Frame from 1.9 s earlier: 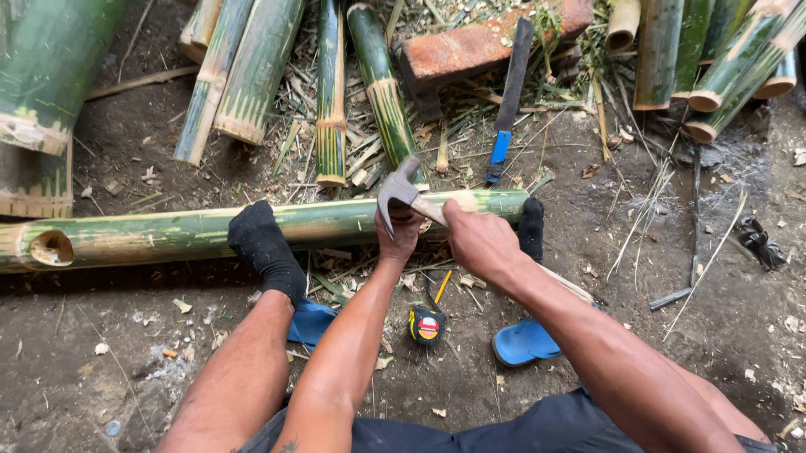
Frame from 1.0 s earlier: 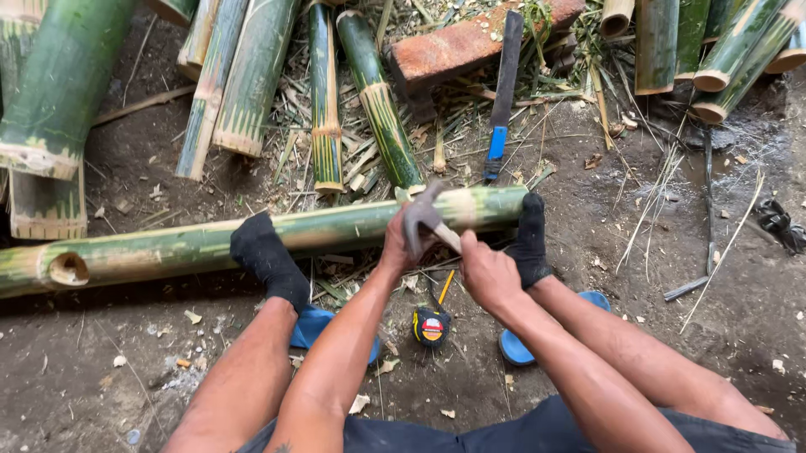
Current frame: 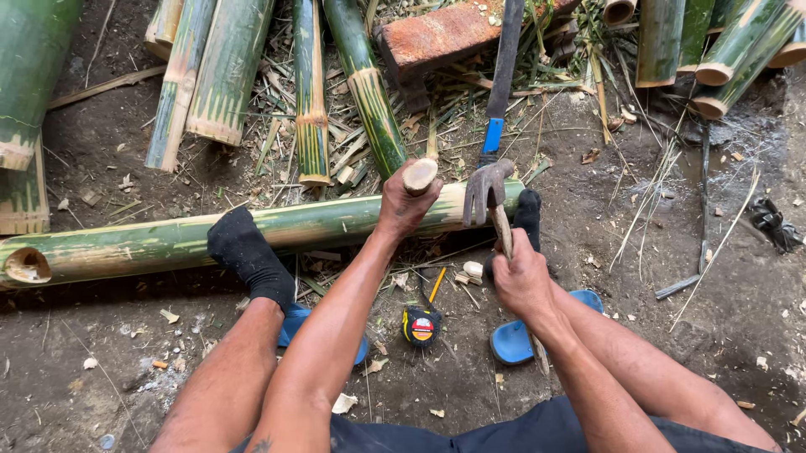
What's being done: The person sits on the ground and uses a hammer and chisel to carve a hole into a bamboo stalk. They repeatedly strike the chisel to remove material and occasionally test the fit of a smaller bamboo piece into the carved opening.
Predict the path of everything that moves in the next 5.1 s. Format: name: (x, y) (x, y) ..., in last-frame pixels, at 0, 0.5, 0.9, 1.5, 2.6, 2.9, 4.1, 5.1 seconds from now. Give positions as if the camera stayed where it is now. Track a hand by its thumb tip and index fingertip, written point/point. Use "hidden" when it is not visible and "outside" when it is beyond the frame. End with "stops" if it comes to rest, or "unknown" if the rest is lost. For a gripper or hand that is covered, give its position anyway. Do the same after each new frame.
claw hammer with wooden handle: (499, 220) (479, 187) (466, 191) (443, 214) (450, 238) (462, 253) (486, 296) (441, 301)
wooden-handled chisel: (414, 186) (421, 191) (423, 197) (409, 213) (387, 214) (410, 242) (421, 256) (408, 254)
left hand: (440, 183)/(432, 165) (452, 195)/(451, 177) (452, 199)/(446, 193) (449, 213)/(439, 181) (411, 218)/(408, 208) (430, 255)/(433, 238) (435, 286)/(451, 269) (425, 268)/(427, 251)
right hand: (500, 252)/(505, 244) (490, 236)/(500, 220) (485, 240)/(498, 222) (471, 243)/(478, 227) (468, 274)/(477, 260) (470, 283)/(476, 258) (485, 304)/(496, 301) (447, 314)/(456, 305)

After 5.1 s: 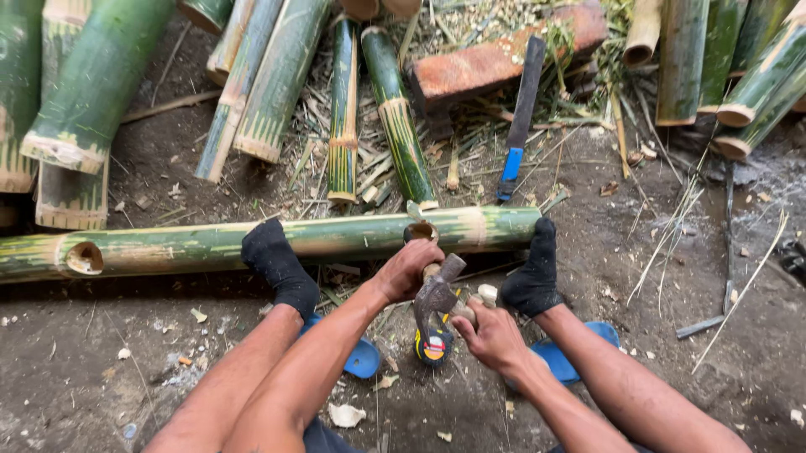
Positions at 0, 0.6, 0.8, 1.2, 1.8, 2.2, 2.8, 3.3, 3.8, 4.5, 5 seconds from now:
claw hammer with wooden handle: (456, 308) (459, 307) (461, 311) (454, 317) (433, 334) (460, 304) (480, 319) (462, 339) (470, 373) (473, 328) (469, 315)
wooden-handled chisel: (426, 260) (432, 247) (420, 261) (415, 256) (416, 255) (425, 263) (436, 258) (439, 276) (443, 276) (449, 268) (457, 269)
left hand: (442, 276)/(443, 258) (438, 281)/(446, 266) (431, 284)/(441, 268) (423, 284)/(429, 258) (423, 274)/(427, 250) (449, 274)/(449, 249) (443, 276)/(461, 264) (436, 291)/(451, 287) (440, 288)/(457, 277) (451, 264)/(464, 257) (452, 290)/(474, 281)
right hand: (461, 321)/(470, 313) (458, 323)/(471, 311) (455, 323)/(474, 317) (447, 326)/(471, 319) (437, 325)/(452, 317) (459, 312)/(474, 307) (477, 332)/(498, 328) (460, 356)/(491, 348) (457, 362)/(483, 352) (473, 327)/(488, 316) (470, 333)/(492, 330)

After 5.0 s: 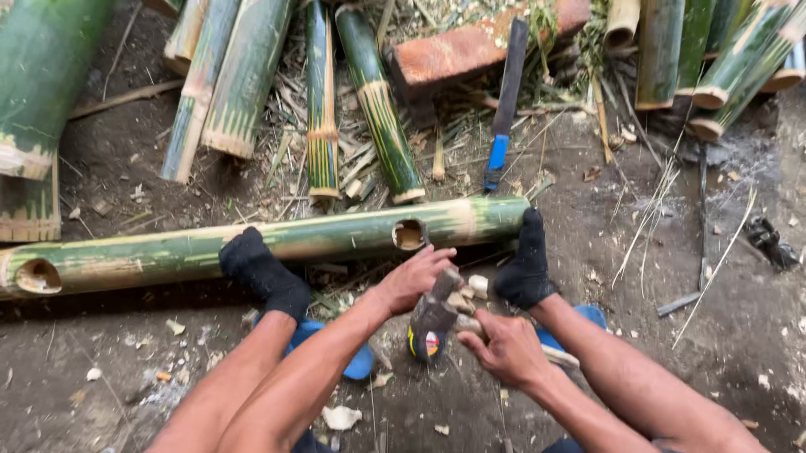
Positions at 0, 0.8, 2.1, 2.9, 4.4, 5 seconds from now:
claw hammer with wooden handle: (460, 321) (502, 355) (489, 326) (506, 291) (442, 335) (414, 321)
wooden-handled chisel: (445, 273) (451, 272) (451, 258) (449, 251) (396, 268) (392, 264)
left hand: (441, 294)/(463, 285) (450, 281)/(459, 263) (461, 277)/(481, 268) (458, 274)/(471, 254) (403, 286)/(413, 271) (395, 274)/(404, 262)
right hand: (461, 340)/(483, 334) (485, 345)/(504, 348) (484, 342)/(501, 332) (491, 318)/(493, 320) (443, 349)/(470, 336) (417, 333)/(448, 321)

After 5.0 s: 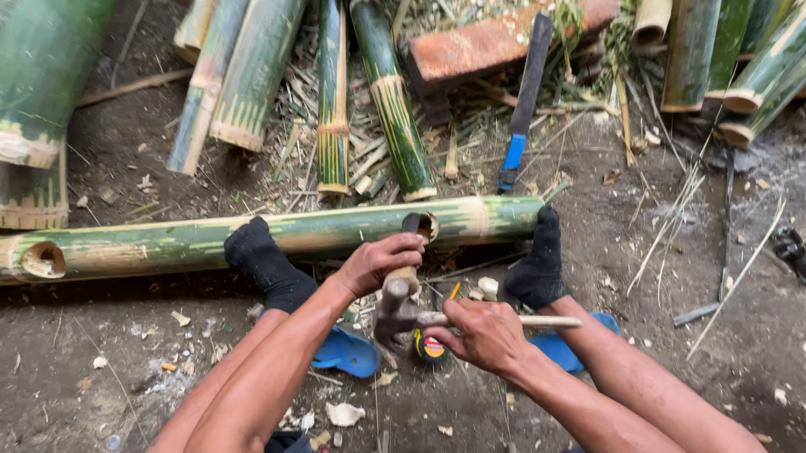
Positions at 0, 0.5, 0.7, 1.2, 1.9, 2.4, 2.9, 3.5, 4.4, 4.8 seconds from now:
claw hammer with wooden handle: (426, 320) (425, 296) (420, 342) (442, 286) (508, 320) (491, 306) (486, 277) (475, 211) (476, 278) (468, 218)
wooden-handled chisel: (404, 260) (406, 249) (405, 252) (426, 246) (452, 256) (445, 249) (440, 241) (426, 201) (421, 235) (427, 204)
left hand: (407, 271)/(417, 259) (408, 261)/(418, 249) (411, 266)/(419, 244) (447, 255)/(448, 238) (459, 280)/(479, 267) (453, 268)/(471, 255) (448, 262)/(466, 243) (437, 220)/(452, 208) (428, 251)/(438, 227) (429, 209)/(438, 186)
right hand: (429, 331)/(460, 320) (419, 323)/(451, 314) (414, 334)/(447, 320) (446, 293)/(461, 283) (496, 329)/(510, 315) (480, 322)/(500, 317) (475, 306)/(485, 293) (465, 249)/(472, 248) (454, 300)/(476, 294) (453, 248)/(466, 250)

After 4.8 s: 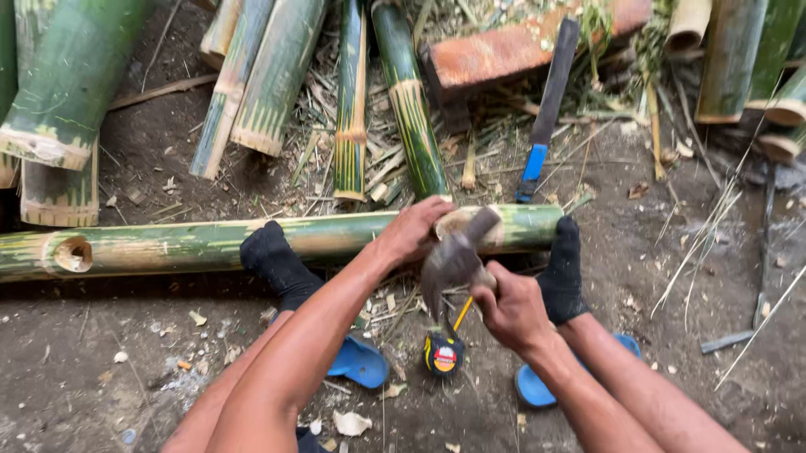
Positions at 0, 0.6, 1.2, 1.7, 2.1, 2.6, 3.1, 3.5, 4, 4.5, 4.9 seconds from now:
claw hammer with wooden handle: (471, 268) (520, 321) (472, 361) (480, 288) (494, 293) (519, 309) (481, 307) stops
wooden-handled chisel: (443, 224) (436, 284) (443, 272) (445, 259) (434, 243) (448, 289) (430, 322) (434, 295) stops
short green bamboo tube with striped middle: (409, 98) (409, 98) (409, 98) (409, 98) (409, 98) (409, 98) (409, 98) (409, 98) (409, 98) (415, 89) (399, 184)
small pale bamboo chip: hidden hidden hidden hidden hidden hidden (435, 238) (429, 231) (460, 161) hidden hidden
left hand: (445, 230)/(455, 207) (430, 296)/(451, 286) (438, 282)/(459, 264) (445, 265)/(462, 252) (438, 257)/(449, 231) (436, 297)/(459, 283) (425, 325)/(440, 316) (425, 305)/(432, 294) (404, 240)/(402, 218) (414, 244)/(409, 210) (412, 170)/(389, 166)
right hand: (467, 273)/(481, 275) (518, 325)/(524, 329) (465, 351)/(494, 345) (481, 291)/(498, 296) (483, 295)/(501, 299) (512, 304)/(513, 313) (463, 279)/(468, 260) (439, 249)/(431, 239) (439, 191)/(451, 170) (417, 192)/(448, 172) (445, 292)/(473, 248)

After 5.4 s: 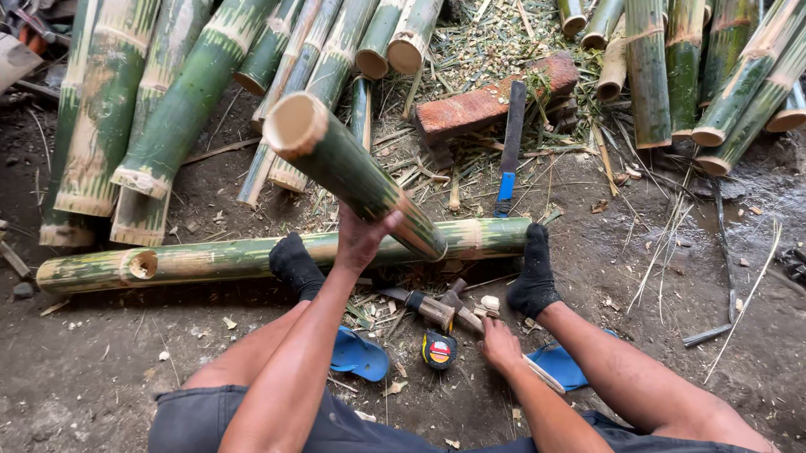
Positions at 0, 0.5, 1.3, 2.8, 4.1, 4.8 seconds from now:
claw hammer with wooden handle: (471, 317) (489, 299) (496, 185) (482, 296) stops
short green bamboo tube with striped middle: (363, 182) (426, 192) (440, 180) (447, 176) (455, 182) (454, 178)
left hand: (399, 217)/(373, 184) (432, 238)/(422, 188) (465, 211)/(429, 151) (458, 222)/(424, 155) stops
right hand: (476, 341)/(485, 320) (494, 317)/(505, 321) (522, 190)/(531, 180) (446, 324)/(457, 324) (419, 271)/(423, 271) (442, 256)/(445, 251)

